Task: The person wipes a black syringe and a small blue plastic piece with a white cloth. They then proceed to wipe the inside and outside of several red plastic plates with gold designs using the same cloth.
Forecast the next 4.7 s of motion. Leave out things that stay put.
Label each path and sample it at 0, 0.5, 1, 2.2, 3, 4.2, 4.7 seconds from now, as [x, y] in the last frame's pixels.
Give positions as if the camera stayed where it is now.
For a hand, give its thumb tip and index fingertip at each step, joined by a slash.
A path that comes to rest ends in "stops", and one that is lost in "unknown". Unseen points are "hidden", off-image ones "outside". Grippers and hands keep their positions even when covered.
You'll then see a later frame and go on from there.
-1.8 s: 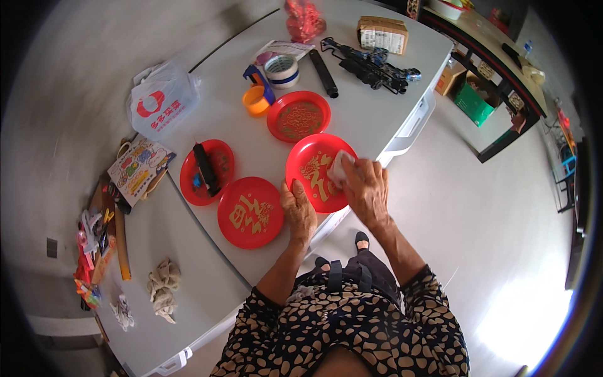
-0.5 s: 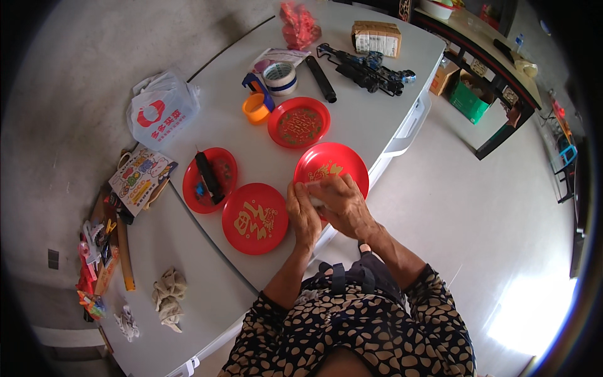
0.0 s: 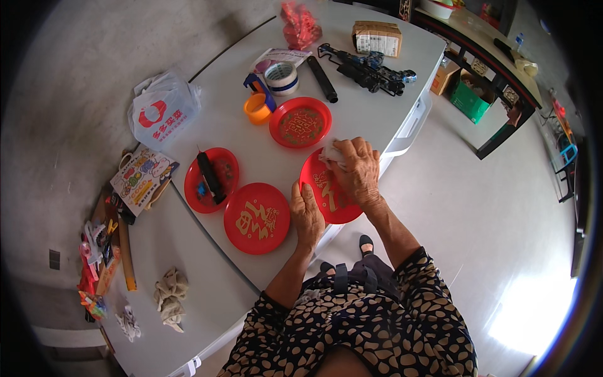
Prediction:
red plastic plate with gold design: [334, 185] [336, 185] [336, 181] [329, 174] [319, 167] [325, 165] [328, 167]
white cloth: [332, 155] [326, 154] [316, 192] [316, 178] [335, 152] [333, 171] [326, 148]
left hand: [307, 184]/[313, 179] [306, 183]/[314, 178] [294, 187]/[319, 185] [290, 176]/[303, 169] [289, 172]/[293, 166] [290, 169]/[299, 159] [292, 169]/[305, 158]
right hand: [329, 163]/[336, 147] [330, 166]/[331, 147] [322, 216]/[310, 201] [327, 190]/[318, 182] [345, 163]/[338, 147] [337, 193]/[329, 170] [330, 163]/[330, 136]

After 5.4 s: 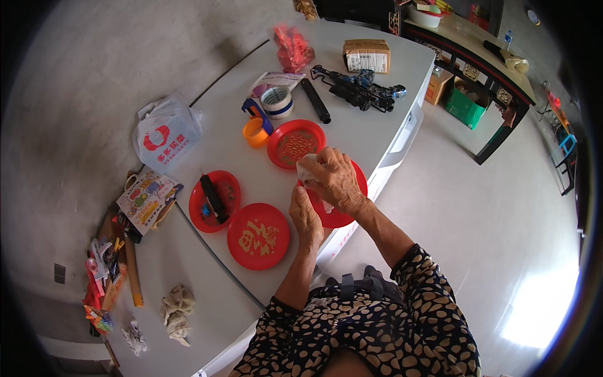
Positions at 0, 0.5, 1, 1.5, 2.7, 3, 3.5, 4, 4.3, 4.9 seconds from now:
red plastic plate with gold design: [333, 190] [332, 191] [332, 195] [331, 194] [327, 201] [344, 222] [366, 259] [403, 237] [402, 221] [407, 225]
white cloth: [307, 170] [347, 170] [317, 164] [360, 179] [361, 191] [361, 193] [361, 230] [433, 222] [415, 253] [423, 232]
left hand: [297, 188]/[308, 178] [302, 188]/[309, 180] [304, 191]/[308, 181] [303, 194]/[310, 185] [312, 201]/[315, 196] [327, 216]/[327, 214] [356, 243]/[356, 239] [396, 238]/[384, 226] [388, 229]/[383, 218] [386, 234]/[385, 217]
right hand: [309, 184]/[302, 162] [343, 177]/[350, 154] [319, 175]/[318, 154] [353, 181]/[363, 169] [352, 192]/[366, 173] [350, 204]/[358, 183] [362, 240]/[366, 212] [428, 226]/[433, 213] [419, 253]/[414, 244] [422, 245]/[427, 223]

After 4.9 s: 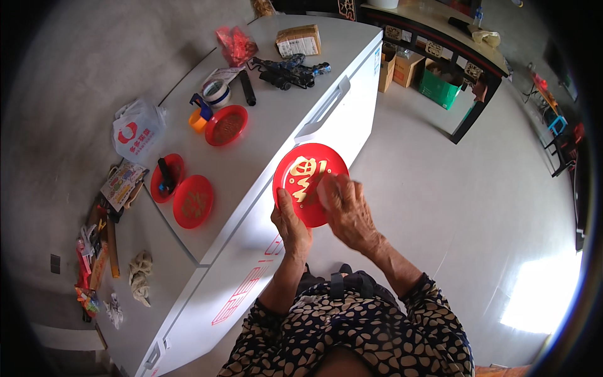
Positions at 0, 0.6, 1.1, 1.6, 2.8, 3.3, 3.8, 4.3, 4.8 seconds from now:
red plastic plate with gold design: [310, 185] [323, 184] [330, 186] [317, 186] [288, 181] [283, 157] [261, 164] [239, 180] [237, 163]
white cloth: [326, 191] [340, 159] [308, 190] [308, 194] [326, 155] [317, 160] [307, 133] [238, 157] [204, 181]
left hand: [278, 190]/[291, 179] [288, 187]/[300, 173] [283, 190]/[304, 177] [274, 195]/[293, 180] [267, 183]/[264, 174] [265, 177]/[245, 160] [269, 189]/[264, 169] [248, 199]/[244, 188] [217, 188]/[221, 166]
right hand: [332, 206]/[325, 181] [333, 181]/[340, 151] [309, 200]/[302, 182] [314, 205]/[312, 179] [322, 158]/[323, 142] [318, 150]/[319, 143] [314, 121]/[309, 117] [233, 159]/[234, 144] [203, 196]/[194, 174]

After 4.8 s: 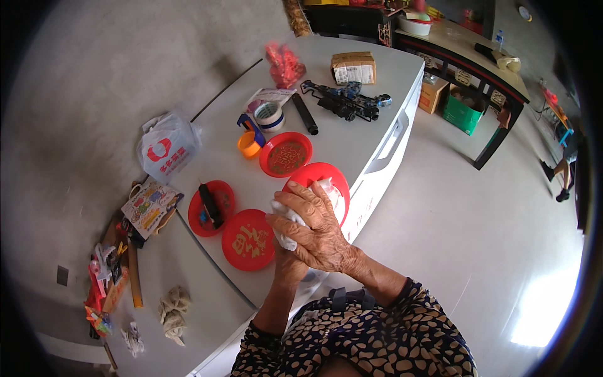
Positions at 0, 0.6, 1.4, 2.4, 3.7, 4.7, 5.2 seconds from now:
red plastic plate with gold design: [316, 201] [331, 197] [315, 203] [317, 209] [335, 229] [325, 259] [315, 240]
white cloth: [287, 223] [340, 205] [317, 246] [335, 206] [318, 231] [324, 235] [343, 214]
left hand: [296, 230]/[293, 203] [317, 214]/[316, 192] [268, 219]/[303, 201] [291, 220]/[304, 203] [318, 248]/[313, 225] [329, 263]/[322, 245] [317, 255]/[308, 236]
right hand: [284, 240]/[274, 215] [335, 213]/[330, 194] [317, 250]/[307, 243] [327, 213]/[326, 201] [316, 241]/[308, 226] [318, 247]/[317, 230] [339, 222]/[341, 199]

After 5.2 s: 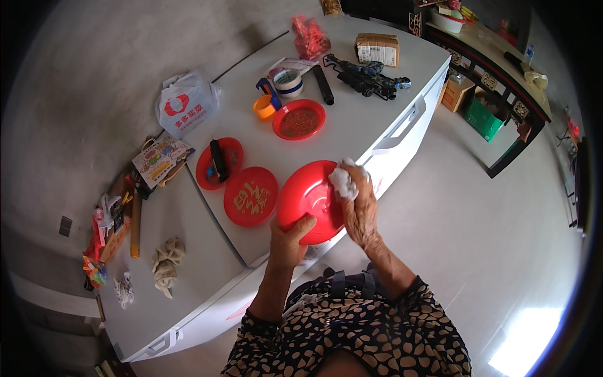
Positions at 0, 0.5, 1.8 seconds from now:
red plastic plate with gold design: [313, 202] [319, 203] [320, 187]
white cloth: [345, 180] [337, 166] [318, 193]
left hand: [313, 217]/[307, 198] [312, 213]/[310, 196] [285, 189]/[311, 176]
right hand: [340, 188]/[345, 165] [336, 177]/[334, 155] [318, 206]/[313, 180]

